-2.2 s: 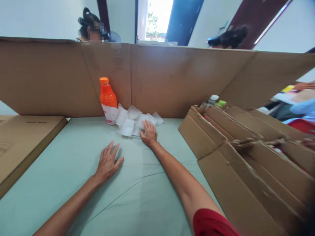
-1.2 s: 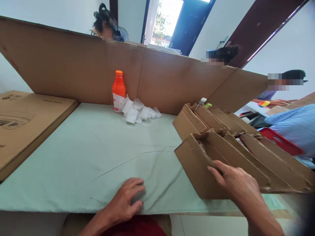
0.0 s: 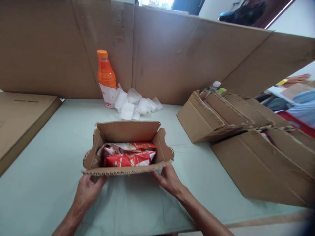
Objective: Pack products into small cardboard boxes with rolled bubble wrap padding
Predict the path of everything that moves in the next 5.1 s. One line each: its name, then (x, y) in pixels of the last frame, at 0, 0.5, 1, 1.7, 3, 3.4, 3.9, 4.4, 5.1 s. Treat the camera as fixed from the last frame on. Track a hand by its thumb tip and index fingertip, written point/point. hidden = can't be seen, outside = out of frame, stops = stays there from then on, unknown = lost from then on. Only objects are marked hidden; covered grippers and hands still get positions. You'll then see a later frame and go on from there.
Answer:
small cardboard box with red and brown snack packets: (129, 151) (114, 128) stops
bubble wrap strip: (145, 106) (145, 106) (149, 105) (156, 156) (152, 170) (152, 170) (150, 167) (151, 176) (150, 172)
left hand: (107, 171)/(102, 167) (102, 148)/(96, 145) (102, 148)/(96, 146) (99, 165)/(87, 153) (143, 198)/(151, 191) (141, 194)/(147, 189) (128, 198)/(140, 191) (137, 205)/(141, 196) (136, 191)/(137, 177)
right hand: (149, 169)/(149, 158) (148, 140)/(143, 130) (157, 117)/(152, 110) (166, 179)/(160, 182) (158, 128)/(156, 126) (153, 149)/(149, 144) (164, 206)/(155, 202) (166, 199)/(162, 200) (156, 208)/(149, 200)

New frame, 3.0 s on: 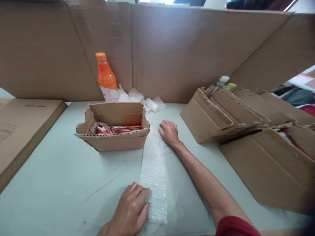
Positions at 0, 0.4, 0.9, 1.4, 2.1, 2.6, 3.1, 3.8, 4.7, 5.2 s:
bubble wrap strip: (154, 172) (154, 172) (151, 169) (153, 180) (152, 175) (153, 185) (154, 182) (153, 184) (145, 201) (120, 109)
left hand: (144, 201)/(152, 194) (142, 196)/(148, 191) (129, 200)/(141, 194) (138, 208)/(142, 198) (137, 193)/(138, 179) (138, 202)/(142, 188) (142, 206)/(146, 190) (137, 195)/(133, 178) (136, 206)/(139, 191) (89, 144)/(89, 128)
right hand: (160, 128)/(159, 125) (155, 150)/(151, 145) (167, 210)/(157, 205) (168, 204)/(163, 204) (159, 211)/(151, 203) (166, 210)/(161, 201) (159, 207)/(153, 199) (159, 201)/(154, 192) (151, 202)/(150, 202) (124, 111)/(131, 113)

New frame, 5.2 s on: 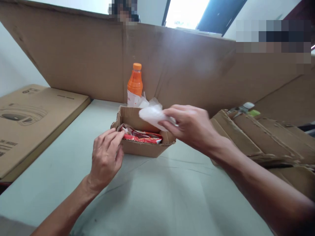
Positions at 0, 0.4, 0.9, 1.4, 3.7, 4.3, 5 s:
small cardboard box with red and brown snack packets: (143, 133) (142, 133) (142, 133) (170, 149) (63, 90) (72, 93) (72, 93)
small cardboard box with two red snack packets: (234, 136) (234, 136) (234, 136) (234, 136) (234, 136) (234, 136) (214, 145)
bubble wrap strip: (154, 117) (138, 127) (144, 127) (168, 141) hidden hidden hidden
left hand: (120, 144)/(126, 130) (119, 143)/(127, 132) (112, 151)/(105, 135) (144, 165)/(138, 148) (66, 101)/(35, 92) (96, 156)/(93, 147) (139, 201)/(142, 185)
right hand: (160, 121)/(164, 123) (141, 129)/(142, 131) (171, 154)/(173, 141) (180, 168)/(182, 165) (92, 139)/(88, 132) (126, 168)/(126, 165) (228, 158)/(224, 157)

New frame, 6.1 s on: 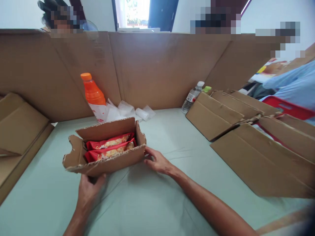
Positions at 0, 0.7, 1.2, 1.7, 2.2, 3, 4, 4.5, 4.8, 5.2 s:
small cardboard box with two red snack packets: (108, 148) (115, 164) (113, 157) (106, 144) (103, 143) stops
bubble wrap strip: (145, 113) (149, 113) (152, 131) (152, 131) (150, 153) (150, 187) (149, 193) (148, 189) (150, 199) (149, 196)
left hand: (103, 171)/(93, 167) (98, 182)/(96, 184) unknown
right hand: (144, 159)/(138, 150) (155, 119)/(153, 116) (142, 158)/(141, 151) (150, 148)/(147, 143) (154, 169)/(151, 164) (172, 217)/(167, 204) (162, 228)/(157, 216) (157, 229)/(151, 217) (159, 228)/(154, 218) (155, 230)/(151, 213)

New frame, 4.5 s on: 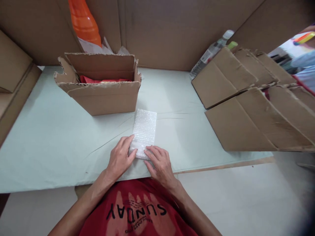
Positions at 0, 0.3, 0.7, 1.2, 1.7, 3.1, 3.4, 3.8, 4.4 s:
small cardboard box with two red snack packets: (102, 85) (102, 85) (102, 85) (102, 85) (102, 85) (107, 86) (104, 85) (101, 83) outside
bubble wrap strip: (144, 134) (144, 139) (144, 138) (142, 145) (138, 142) (173, 88) (115, 68) (105, 91) (107, 87)
left hand: (133, 148)/(135, 136) (131, 158)/(138, 146) (133, 146)/(134, 136) (132, 150)/(134, 139) (129, 151)/(121, 136) (92, 110)/(98, 106) (91, 108)/(98, 104) (92, 108)/(98, 103) (81, 109)/(55, 84)
right hand: (146, 159)/(143, 152) (148, 157)/(145, 152) (145, 159)/(143, 150) (151, 155)/(150, 145) (145, 150)/(142, 143) (167, 101)/(166, 94) (122, 76)/(122, 74) (118, 90)/(118, 94) (130, 72)/(127, 72)

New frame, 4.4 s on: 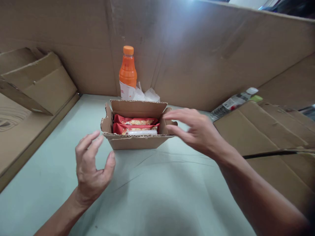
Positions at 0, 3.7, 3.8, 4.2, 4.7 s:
small cardboard box with white and blue snack packets: (288, 176) (314, 202) (301, 205) (210, 225) (166, 184)
left hand: (113, 152)/(104, 135) (150, 217)/(154, 205) (147, 219)/(150, 205) (138, 222)/(129, 189) (142, 207)/(135, 182)
right hand: (168, 125)/(163, 122) outside unknown

